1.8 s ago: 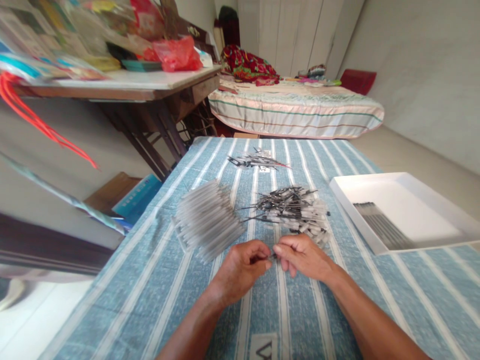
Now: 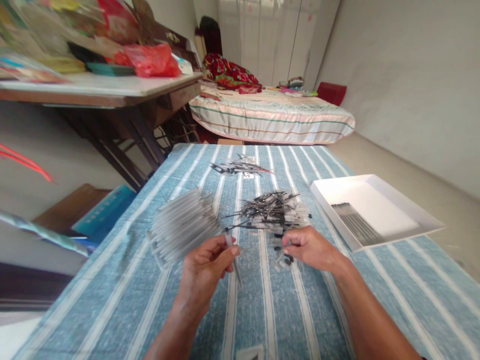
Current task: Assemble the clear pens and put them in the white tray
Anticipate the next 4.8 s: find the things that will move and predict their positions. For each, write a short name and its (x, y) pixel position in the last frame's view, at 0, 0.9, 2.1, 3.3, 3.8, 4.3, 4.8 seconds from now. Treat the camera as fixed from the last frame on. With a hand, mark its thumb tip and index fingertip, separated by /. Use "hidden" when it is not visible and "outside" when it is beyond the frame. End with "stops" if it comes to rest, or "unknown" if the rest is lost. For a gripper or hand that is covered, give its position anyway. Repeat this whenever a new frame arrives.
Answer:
clear pen barrel: (233, 257) (229, 250) (230, 248) hidden hidden hidden hidden
black pen tip: (227, 230) (198, 234) (209, 236) hidden hidden hidden hidden
small clear end cap: hidden (262, 264) (249, 257) hidden hidden hidden hidden
left hand: (240, 248)/(237, 243) (222, 241)/(220, 242) (235, 244)/(234, 246) (235, 259)/(234, 267) (242, 261)/(240, 267) (245, 262)/(247, 265) (240, 257)/(239, 265)
right hand: (286, 250)/(286, 253) (266, 270)/(266, 271) (252, 262)/(253, 268) (373, 222)/(374, 229) (347, 218)/(349, 224) (279, 249)/(281, 255) (267, 241)/(270, 246)

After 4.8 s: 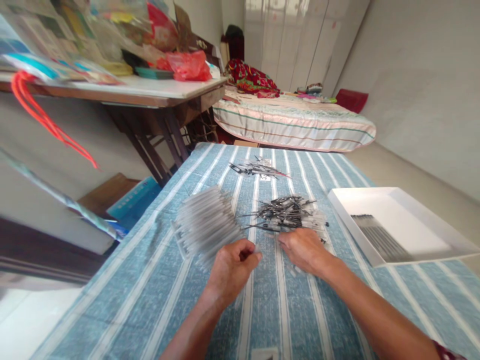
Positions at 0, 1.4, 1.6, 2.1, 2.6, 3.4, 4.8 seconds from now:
clear pen barrel: (251, 254) (253, 250) (255, 250) (256, 253) (258, 232) (263, 256) (268, 266)
black ink refill: hidden (268, 237) (269, 239) (266, 244) (258, 232) hidden hidden
black pen tip: hidden hidden hidden hidden hidden (286, 249) (279, 258)
left hand: (260, 254)/(258, 261) (258, 253)/(256, 259) (259, 254)/(258, 261) (262, 256)/(261, 263) (262, 249)/(261, 246) (273, 263)/(271, 261) (277, 273)/(277, 275)
right hand: (284, 242)/(286, 248) (283, 236)/(280, 235) (285, 237)/(279, 236) (281, 239)/(277, 242) (288, 239)/(286, 241) (288, 252)/(288, 255) (283, 262)/(281, 264)

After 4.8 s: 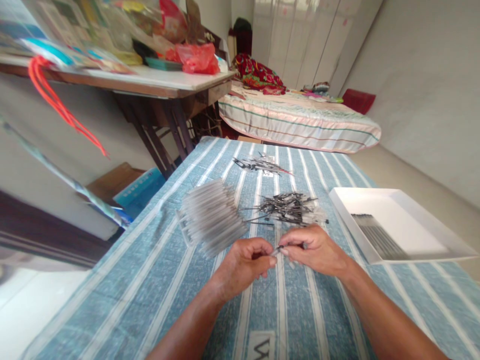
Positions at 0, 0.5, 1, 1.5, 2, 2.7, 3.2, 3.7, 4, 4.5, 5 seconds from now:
clear pen barrel: (268, 255) (266, 261) (269, 262) (267, 263) (266, 264) (269, 255) (272, 257) (258, 248) (262, 245) (262, 247) (257, 242)
black pen tip: (279, 248) (279, 254) (280, 256) hidden hidden hidden hidden hidden (242, 218) (241, 218) (233, 218)
small clear end cap: hidden hidden hidden hidden hidden hidden hidden hidden (279, 268) (280, 270) (276, 259)
left hand: (277, 262)/(277, 263) (275, 266)/(275, 269) (277, 268)/(273, 268) (277, 269)/(273, 269) (278, 270)/(273, 270) (274, 260)/(275, 266) (272, 260)/(270, 265) (267, 240)/(261, 242) (266, 236)/(261, 232) (265, 234)/(260, 235) (254, 228)/(252, 230)
right hand: (283, 252)/(281, 254) (281, 258)/(281, 260) (279, 256)/(283, 262) (278, 255)/(285, 268) (278, 256)/(286, 267) (281, 244)/(289, 257) (279, 237)/(289, 251) (292, 263)/(294, 269) (286, 273)/(285, 278) (283, 272)/(285, 277) (280, 262)/(274, 262)

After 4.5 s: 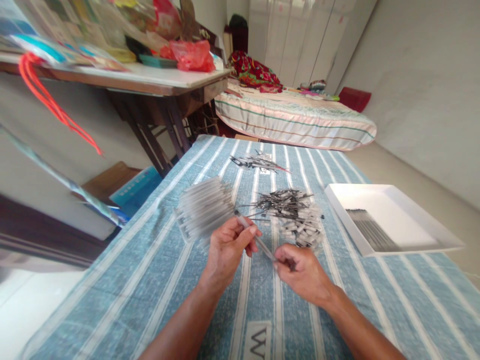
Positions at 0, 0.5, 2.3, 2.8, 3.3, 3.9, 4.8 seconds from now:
clear pen barrel: (257, 239) (252, 235) hidden hidden (384, 228) stops
small clear end cap: (275, 263) (272, 253) hidden hidden hidden hidden hidden
left hand: (260, 228)/(256, 230) (250, 223)/(248, 225) (274, 236)/(271, 236) (257, 225)/(253, 224) (236, 226)/(237, 226) (240, 235)/(242, 239) (243, 230)/(246, 228)
right hand: (278, 265)/(280, 270) (275, 255)/(270, 256) unknown

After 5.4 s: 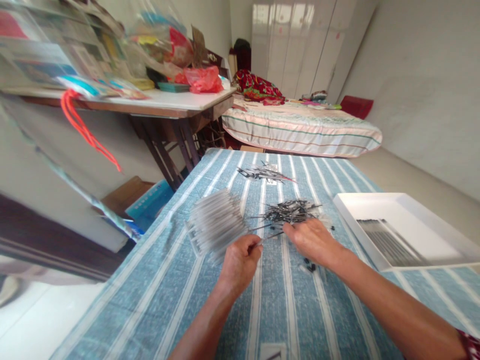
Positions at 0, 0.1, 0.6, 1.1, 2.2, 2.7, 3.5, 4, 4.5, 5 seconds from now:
clear pen barrel: (257, 243) (259, 245) (258, 249) (255, 235) (257, 237) (270, 243) (272, 256) (272, 257) (273, 260) (272, 263)
black pen tip: hidden hidden hidden hidden hidden hidden (284, 249) (284, 250) (284, 254) (282, 260)
left hand: (261, 247)/(264, 249) (263, 250)/(267, 253) (265, 253)/(268, 257) (262, 238)/(260, 235) (263, 241)/(264, 233) (275, 252)/(277, 243) (283, 260)/(284, 256) (282, 261)/(284, 257) (283, 265)/(287, 261) (280, 269)/(282, 268)
right hand: (295, 233)/(290, 233) (294, 231)/(290, 232) (291, 231)/(290, 235) (278, 234)/(277, 236) (302, 245)/(301, 250) (309, 259)/(309, 264) (287, 251)/(288, 248) (287, 253)/(287, 250) (286, 259)/(285, 256) (284, 262)/(290, 272)

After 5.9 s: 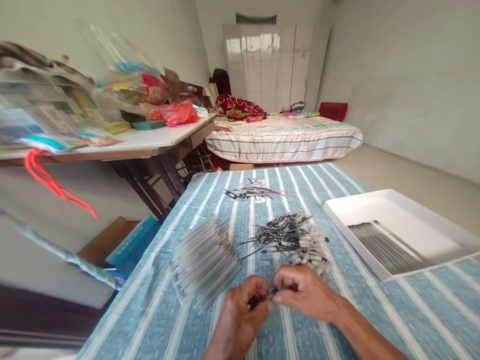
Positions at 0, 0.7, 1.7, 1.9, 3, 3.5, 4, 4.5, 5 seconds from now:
clear pen barrel: (263, 298) (264, 300) (268, 295) (265, 290) (252, 283) (242, 277) (246, 277) stops
black pen tip: (274, 292) hidden hidden (278, 278) (234, 264) (211, 272) (213, 273) (218, 273) hidden
small clear end cap: hidden hidden hidden hidden hidden (285, 278) (283, 280) (278, 280) (273, 279)
left hand: (271, 304)/(270, 304) (273, 304)/(273, 304) (275, 303)/(279, 300) (270, 296)/(270, 303) (256, 277)/(252, 272) (239, 272)/(232, 270) (240, 271)/(235, 271) (245, 270)/(242, 271) (248, 271)/(246, 271)
right hand: (274, 297)/(282, 304) (273, 294)/(286, 307) (277, 284)/(292, 301) (287, 265)/(297, 283) (302, 292)/(303, 295) (288, 281)/(291, 277) (284, 286)/(289, 280) (279, 285)/(284, 283) (271, 284)/(277, 285)

